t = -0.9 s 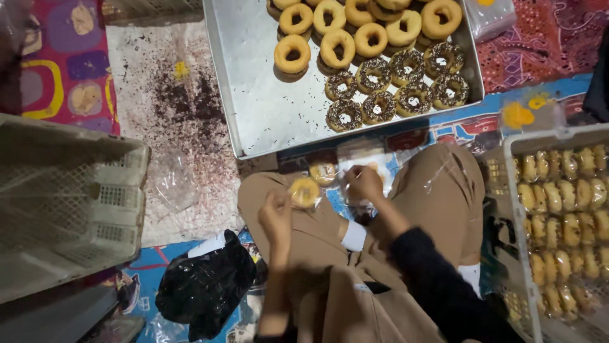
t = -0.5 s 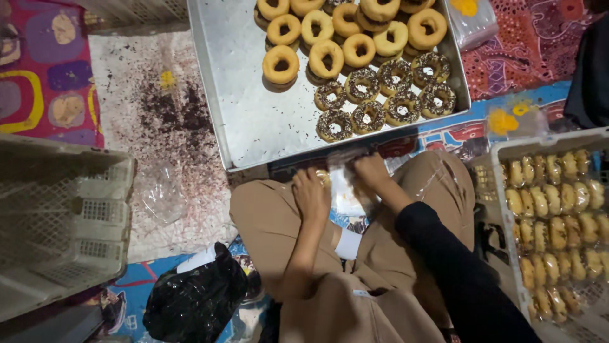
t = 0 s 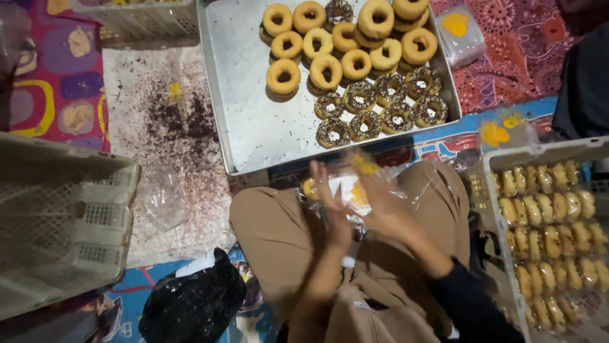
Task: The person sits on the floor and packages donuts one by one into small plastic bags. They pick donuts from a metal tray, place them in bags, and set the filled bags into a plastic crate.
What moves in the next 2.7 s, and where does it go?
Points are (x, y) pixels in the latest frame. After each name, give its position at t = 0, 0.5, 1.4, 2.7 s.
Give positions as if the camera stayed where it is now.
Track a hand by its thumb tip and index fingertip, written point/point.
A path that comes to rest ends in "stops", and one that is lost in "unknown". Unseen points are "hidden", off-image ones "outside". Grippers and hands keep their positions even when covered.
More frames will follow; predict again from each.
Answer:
chocolate sprinkle donut: (329, 106) (319, 108) (298, 186) (280, 209)
small clear plastic bag with yellow logo: (364, 167) (237, 195) (302, 192) (279, 209)
left hand: (344, 200)/(331, 180) (215, 195)/(226, 189) (282, 188)/(267, 168) (262, 216)/(260, 220)
right hand: (347, 209)/(344, 182) (333, 114)/(334, 91) (308, 202)/(305, 195) (296, 208)/(298, 215)

